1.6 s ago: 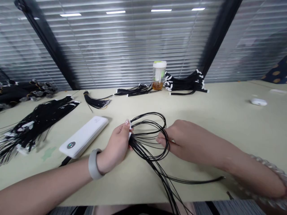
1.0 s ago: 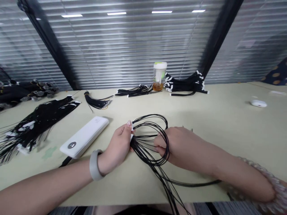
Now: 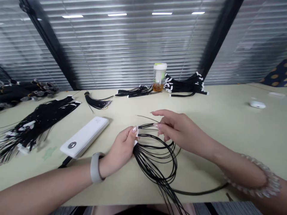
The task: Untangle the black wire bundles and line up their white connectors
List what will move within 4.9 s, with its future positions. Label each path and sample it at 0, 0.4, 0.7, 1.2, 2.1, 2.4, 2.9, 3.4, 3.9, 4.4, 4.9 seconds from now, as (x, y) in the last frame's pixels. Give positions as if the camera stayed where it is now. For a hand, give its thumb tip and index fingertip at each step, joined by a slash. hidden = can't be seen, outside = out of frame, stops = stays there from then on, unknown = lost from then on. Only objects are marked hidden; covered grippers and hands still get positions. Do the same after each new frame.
black wire bundle with white connectors: (153, 155) (153, 155) (154, 155) (155, 156) (157, 163) (155, 161) (155, 161) (155, 161) (156, 161) (155, 161) (154, 154)
left hand: (139, 127)/(137, 140) (137, 126)/(136, 139) (137, 126)/(136, 140) (138, 127)/(136, 142) (143, 136)/(140, 146) (143, 140)/(137, 142) (144, 142)/(137, 145) (145, 143)/(137, 145) (146, 144)/(138, 144) (143, 140)/(139, 144) (140, 128)/(138, 140)
right hand: (157, 125)/(151, 119) (159, 132)/(163, 139) (160, 130)/(162, 139) (161, 130)/(165, 139) (151, 137)/(155, 144) (152, 136)/(157, 142) (153, 137)/(156, 141) (153, 138)/(156, 142) (153, 138)/(156, 142) (152, 137)/(156, 142) (154, 130)/(154, 132)

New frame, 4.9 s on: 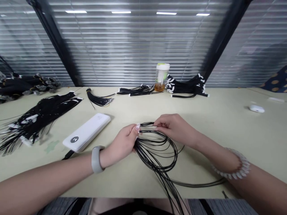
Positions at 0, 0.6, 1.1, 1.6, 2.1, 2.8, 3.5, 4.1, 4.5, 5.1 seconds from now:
black wire bundle with white connectors: (155, 151) (153, 147) (154, 153) (155, 149) (156, 151) (156, 153) (156, 153) (157, 154) (157, 154) (158, 160)
left hand: (142, 126)/(139, 138) (140, 122)/(139, 133) (141, 126)/(141, 134) (142, 125)/(139, 135) (142, 126)/(139, 138) (143, 127)/(139, 139) (143, 128)/(139, 139) (143, 128)/(139, 139) (143, 128)/(139, 139) (147, 144)/(142, 147)
right hand: (155, 128)/(155, 130) (157, 135)/(174, 144) (145, 144)/(153, 152) (162, 130)/(162, 134) (177, 98)/(175, 88) (155, 129)/(160, 136) (156, 129)/(160, 136) (156, 128)/(161, 137) (155, 130)/(160, 138) (153, 137)/(154, 143)

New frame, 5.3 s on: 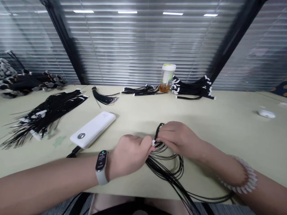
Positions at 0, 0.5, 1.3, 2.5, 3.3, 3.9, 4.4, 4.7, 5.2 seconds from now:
black wire bundle with white connectors: (164, 161) (164, 162) (164, 161) (163, 160) (161, 148) (160, 150) (159, 154) (156, 148) (156, 147)
left hand: (154, 146)/(146, 149) (155, 146)/(147, 149) (156, 147)/(147, 148) (152, 143)/(145, 143) (145, 124)/(144, 135) (142, 124)/(140, 135) (145, 125)/(141, 137) (142, 121)/(139, 134) (140, 120)/(139, 133)
right hand: (160, 138)/(160, 143) (160, 137)/(165, 142) (160, 135)/(163, 140) (157, 137)/(163, 137) (164, 126)/(175, 130) (154, 146)/(155, 140) (159, 144)/(158, 148) (165, 138)/(165, 141) (167, 148)/(170, 150)

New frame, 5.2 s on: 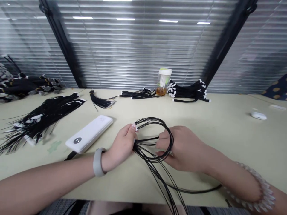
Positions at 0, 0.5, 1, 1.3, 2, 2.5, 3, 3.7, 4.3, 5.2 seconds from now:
black wire bundle with white connectors: (152, 150) (152, 149) (150, 145) (154, 150) (155, 155) (156, 158) (156, 162) (152, 150) (153, 157) (156, 155)
left hand: (136, 123)/(136, 136) (135, 124)/(135, 135) (134, 121)/(134, 133) (137, 124)/(136, 137) (139, 126)/(138, 139) (141, 128)/(139, 142) (143, 130)/(140, 145) (137, 124)/(135, 136) (139, 125)/(137, 137) (142, 127)/(139, 139)
right hand: (163, 150)/(166, 153) (164, 144)/(166, 150) (190, 104)/(182, 100) (167, 115)/(163, 113) (156, 132)/(151, 135) (158, 132)/(155, 136) (158, 136)/(156, 139) (159, 140)/(171, 146) (153, 156)/(160, 161) (169, 114)/(166, 104)

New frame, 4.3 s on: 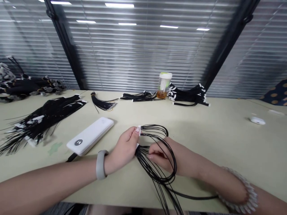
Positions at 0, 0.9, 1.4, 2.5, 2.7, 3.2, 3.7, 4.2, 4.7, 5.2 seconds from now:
black wire bundle with white connectors: (154, 160) (156, 158) (157, 161) (159, 165) (159, 166) (157, 160) (154, 156) (155, 158) (156, 160) (156, 161)
left hand: (140, 128)/(138, 140) (143, 130)/(140, 142) (144, 132)/(139, 144) (147, 136)/(141, 147) (147, 137)/(141, 147) (145, 131)/(141, 142) (139, 128)/(136, 140) (139, 129)/(138, 140) (140, 130)/(139, 140) (141, 132)/(140, 141)
right hand: (154, 159)/(161, 164) (170, 118)/(167, 108) (159, 137)/(161, 144) (155, 137)/(159, 144) (153, 138)/(157, 146) (157, 140)/(159, 137) (158, 160)/(172, 170) (148, 156)/(153, 162) (151, 162)/(164, 165) (146, 157)/(159, 164)

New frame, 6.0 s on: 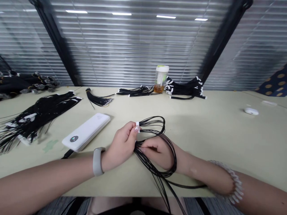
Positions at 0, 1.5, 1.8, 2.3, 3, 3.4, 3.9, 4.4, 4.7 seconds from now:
black wire bundle with white connectors: (153, 154) (154, 152) (154, 152) (154, 155) (155, 160) (154, 155) (153, 151) (154, 152) (155, 156)
left hand: (138, 127)/(137, 136) (138, 124)/(136, 137) (138, 125)/(136, 138) (140, 126)/(137, 140) (143, 130)/(139, 143) (141, 126)/(137, 139) (139, 122)/(135, 136) (141, 126)/(136, 138) (141, 129)/(137, 140)
right hand: (143, 150)/(154, 156) (158, 123)/(154, 128) (155, 129)/(156, 134) (155, 132)/(156, 138) (153, 136)/(157, 141) (157, 135)/(162, 131) (154, 157)/(167, 162) (171, 111)/(164, 107) (170, 108)/(168, 93)

